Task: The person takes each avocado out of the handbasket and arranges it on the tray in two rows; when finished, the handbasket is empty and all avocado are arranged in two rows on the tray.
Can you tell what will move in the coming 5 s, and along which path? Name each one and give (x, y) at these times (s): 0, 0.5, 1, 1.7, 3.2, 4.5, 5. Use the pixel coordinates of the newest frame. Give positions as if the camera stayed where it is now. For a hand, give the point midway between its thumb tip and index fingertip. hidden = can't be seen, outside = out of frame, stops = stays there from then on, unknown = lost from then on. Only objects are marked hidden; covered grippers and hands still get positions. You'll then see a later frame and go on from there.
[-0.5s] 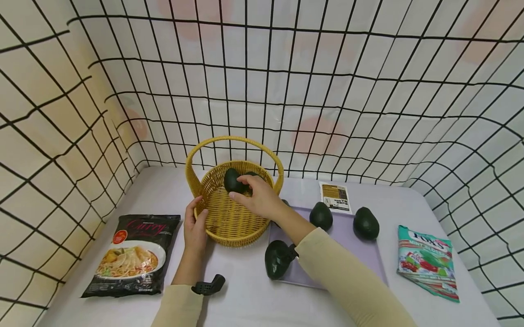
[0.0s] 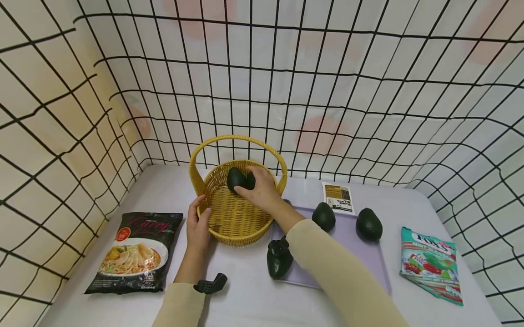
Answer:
dark green avocado: (251, 181) (249, 181) (245, 190) (242, 191) (239, 192) (307, 233) (328, 242)
right hand: (244, 176) (245, 180) (245, 188) (242, 190) (239, 189) (307, 231) (327, 237)

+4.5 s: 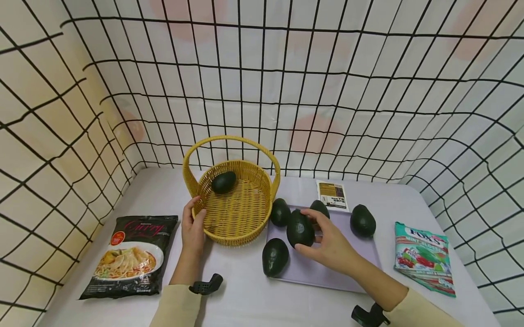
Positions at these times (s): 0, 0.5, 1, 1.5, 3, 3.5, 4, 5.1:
dark green avocado: (300, 231) (322, 240) (326, 261) (324, 265) (327, 265) (327, 267) (322, 260) (322, 260)
right hand: (300, 229) (321, 234) (323, 254) (321, 258) (324, 257) (326, 253) (314, 233) (234, 182)

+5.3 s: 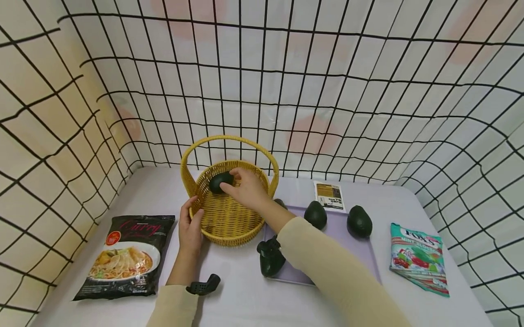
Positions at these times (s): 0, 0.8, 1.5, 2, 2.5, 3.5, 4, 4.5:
dark green avocado: (221, 183) (221, 183) (218, 188) (214, 194) (216, 191) (223, 180) (232, 188) (260, 203)
right hand: (230, 179) (227, 180) (222, 185) (216, 193) (218, 189) (224, 176) (232, 186) (259, 199)

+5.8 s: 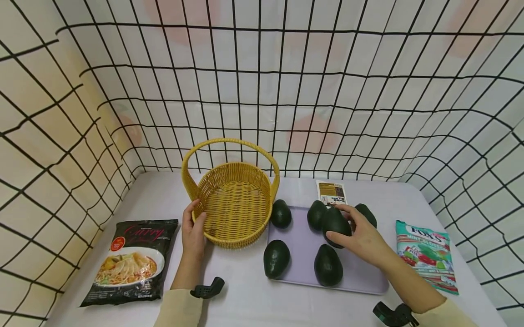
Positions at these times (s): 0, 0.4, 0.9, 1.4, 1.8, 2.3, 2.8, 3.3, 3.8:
dark green avocado: (336, 227) (355, 242) (372, 262) (379, 268) (380, 271) (378, 270) stops
right hand: (333, 219) (351, 233) (369, 249) (374, 254) (376, 258) (375, 258) (374, 253) (368, 254) (371, 256)

